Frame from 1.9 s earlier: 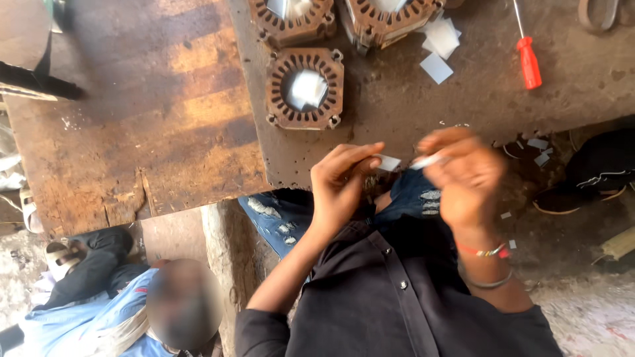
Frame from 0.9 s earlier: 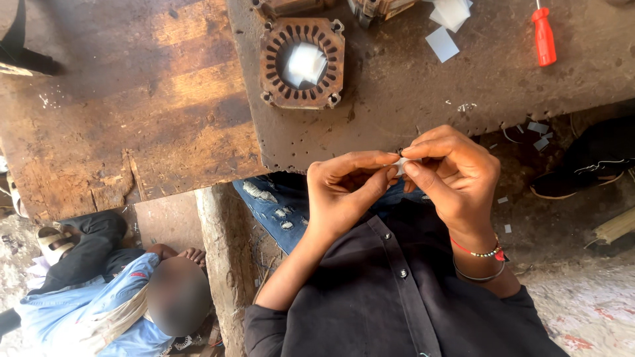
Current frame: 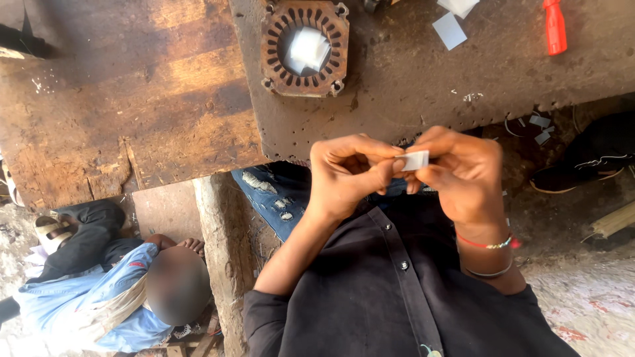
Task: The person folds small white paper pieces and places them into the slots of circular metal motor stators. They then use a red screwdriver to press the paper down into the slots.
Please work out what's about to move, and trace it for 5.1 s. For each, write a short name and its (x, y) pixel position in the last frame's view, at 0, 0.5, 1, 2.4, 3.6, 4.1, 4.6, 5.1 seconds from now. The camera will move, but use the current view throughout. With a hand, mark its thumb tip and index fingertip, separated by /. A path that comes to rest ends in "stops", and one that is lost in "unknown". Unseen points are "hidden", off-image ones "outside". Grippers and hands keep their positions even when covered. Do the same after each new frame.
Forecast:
small folded white paper template: (419, 160) (416, 150) (508, 86) (421, 140) (411, 150) (408, 151) (422, 111) (480, 84)
small white paper piece: (407, 162) (410, 156) (318, 48) hidden hidden hidden hidden hidden
small white paper piece: (449, 31) (449, 31) (449, 31) (409, 142) (401, 154) (398, 152) (386, 112) hidden
left hand: (396, 166)/(398, 151) (399, 160)/(402, 148) (302, 59)/(318, 43) (400, 153)/(405, 132) (389, 162)/(393, 144) (385, 151)/(386, 141) (355, 135)/(367, 126) (336, 52)/(352, 18)
right hand: (424, 168)/(412, 157) (419, 145)/(415, 150) (512, 89)/(516, 86) (420, 146)/(426, 127) (413, 151)/(412, 147) (420, 149)/(404, 146) (428, 118)/(429, 112) (481, 87)/(485, 85)

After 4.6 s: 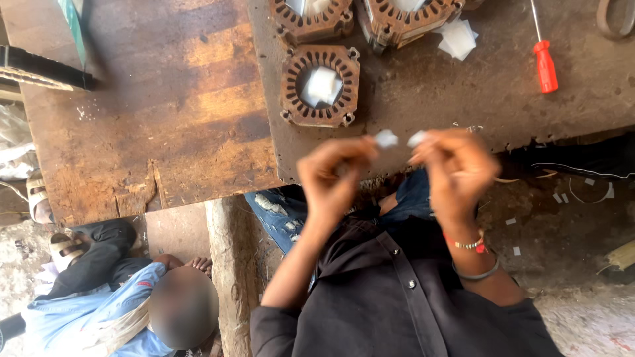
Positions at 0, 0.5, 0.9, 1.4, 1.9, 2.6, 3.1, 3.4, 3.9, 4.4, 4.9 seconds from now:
small folded white paper template: (418, 139) (469, 117) (472, 124) (437, 149) (414, 173) (412, 177) (410, 185) (408, 184) (400, 177) (400, 183) (427, 148)
small white paper piece: hidden hidden hidden (397, 162) (406, 176) (402, 181) (400, 187) (398, 184) (391, 180) (393, 185) (386, 154)
left hand: (359, 159)/(369, 152) (342, 89)/(356, 62) (436, 95)/(461, 64) (389, 180)/(401, 161) (395, 178)/(395, 164) (389, 185)/(392, 169) (389, 189)/(392, 177) (387, 186)/(387, 175) (380, 184)/(378, 173) (382, 187)/(380, 177) (362, 171)/(368, 154)
right hand: (423, 145)/(424, 140) (470, 120)/(474, 118) (474, 124)/(476, 123) (446, 151)/(448, 148) (411, 180)/(413, 164) (409, 180)/(407, 175) (409, 184)/(408, 180) (425, 177)/(406, 179) (398, 182)/(395, 174) (408, 183)/(397, 180) (434, 149)/(434, 145)

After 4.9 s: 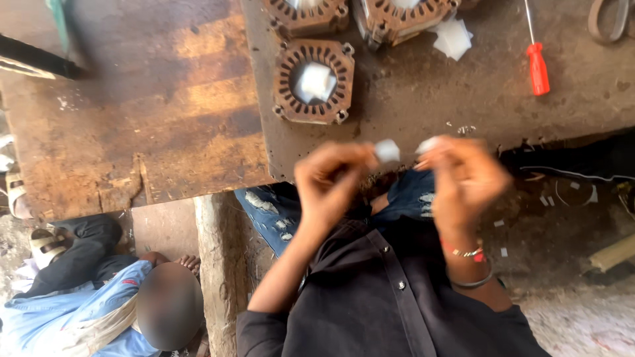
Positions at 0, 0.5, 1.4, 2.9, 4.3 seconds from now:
small folded white paper template: (428, 146) (476, 120) (443, 175) (416, 184) (418, 157)
small white paper piece: hidden hidden (412, 171) (404, 188) (397, 156)
left hand: (360, 167)/(367, 151) (335, 91)/(362, 70) (399, 177)/(413, 154) (393, 192)/(402, 173) (371, 169)/(375, 159)
right hand: (435, 148)/(435, 143) (479, 118)/(484, 116) (456, 177)/(461, 170) (418, 185)/(418, 180) (432, 153)/(431, 156)

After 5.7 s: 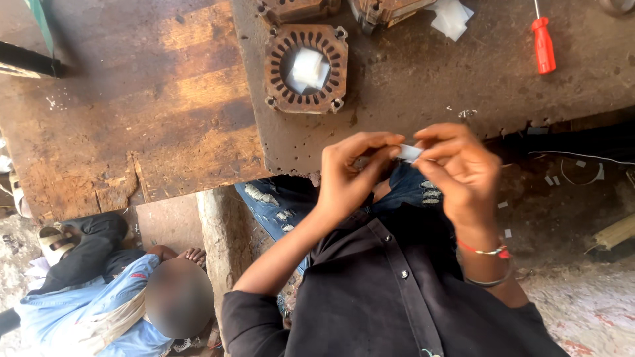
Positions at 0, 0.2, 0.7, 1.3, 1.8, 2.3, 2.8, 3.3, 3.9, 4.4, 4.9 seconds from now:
small folded white paper template: (418, 159) (419, 150) (415, 158) (415, 167) (409, 168) (406, 154) (453, 104) (456, 110) (434, 132) (418, 156) (415, 160)
small white paper piece: (408, 153) (407, 154) (405, 163) (401, 172) (398, 169) (398, 157) (317, 62) hidden hidden hidden hidden
small white paper piece: hidden hidden hidden hidden hidden hidden hidden hidden (391, 146) (404, 159) (406, 165)
left hand: (393, 156)/(400, 139) (399, 161)/(402, 144) (396, 167)/(399, 149) (390, 176)/(395, 156) (385, 170)/(385, 159) (388, 164)/(389, 150) (291, 60)/(313, 51) (432, 83)/(464, 23) (391, 168)/(401, 147) (395, 169)/(396, 150) (390, 171)/(393, 158)
right hand: (423, 165)/(428, 159) (418, 159)/(426, 137) (418, 158)/(418, 153) (417, 165)/(419, 162) (424, 161)/(404, 158) (409, 156)/(405, 151) (463, 103)/(465, 99) (465, 109)/(469, 105) (446, 133)/(450, 130) (412, 161)/(415, 147) (411, 160)/(415, 150)

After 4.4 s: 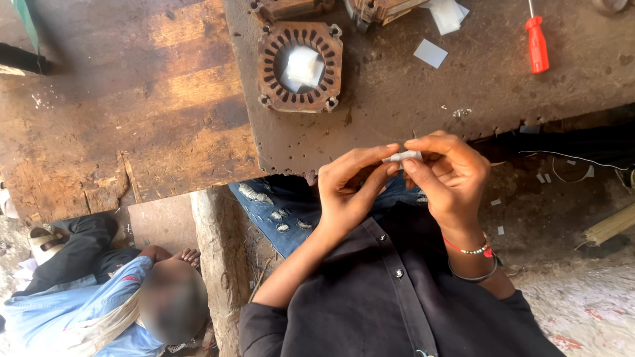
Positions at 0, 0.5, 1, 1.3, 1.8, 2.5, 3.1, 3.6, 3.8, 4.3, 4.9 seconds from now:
small folded white paper template: (413, 155) (410, 158) (408, 169) (407, 167) (401, 155) (454, 98) (464, 103) (413, 155) (408, 154) (407, 157) (407, 162)
small white paper piece: (399, 158) (401, 163) (397, 173) (397, 169) (393, 160) (315, 71) hidden hidden hidden hidden hidden
small white paper piece: (430, 54) (430, 54) (430, 54) (430, 54) (430, 54) (430, 54) (395, 131) (403, 151) (397, 157) (397, 163) (394, 168)
left hand: (390, 167)/(391, 148) (386, 169)/(389, 156) (388, 181)/(392, 161) (378, 173)/(380, 161) (384, 167)/(386, 156) (286, 78)/(309, 48) (403, 174)/(403, 146) (390, 153)/(393, 138) (392, 165)/(390, 150) (387, 166)/(389, 150) (383, 169)/(390, 157)
right hand: (408, 160)/(410, 146) (407, 159)/(410, 148) (409, 167)/(411, 164) (421, 171)/(400, 167) (400, 154)/(399, 154) (459, 100)/(463, 97) (466, 104)/(475, 100) (408, 157)/(413, 151) (406, 163)/(407, 144) (409, 158)/(407, 149) (407, 164)/(403, 158)

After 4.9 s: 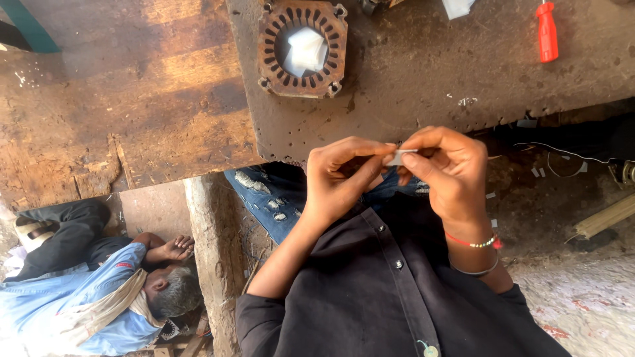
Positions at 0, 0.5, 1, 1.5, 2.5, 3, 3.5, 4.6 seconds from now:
small folded white paper template: (409, 152) (407, 153) (395, 144) (454, 83) (468, 93) (406, 151) (405, 144) (407, 154)
small white paper piece: (397, 158) (396, 158) (389, 152) (302, 51) (290, 32) stops
small white paper piece: hidden hidden hidden hidden (423, 73) (387, 143) (391, 147) (397, 158)
left hand: (384, 159)/(391, 146) (380, 162)/(384, 150) (379, 156)/(379, 146) (296, 70)/(311, 68) (418, 118)/(418, 93) (368, 141)/(380, 121) (387, 153)/(391, 137) (387, 162)/(392, 147)
right hand: (408, 154)/(405, 148) (405, 154)/(404, 151) (398, 142)/(394, 145) (459, 87)/(459, 86) (476, 95)/(477, 92) (408, 152)/(411, 148) (407, 146)/(406, 135) (409, 152)/(411, 149)

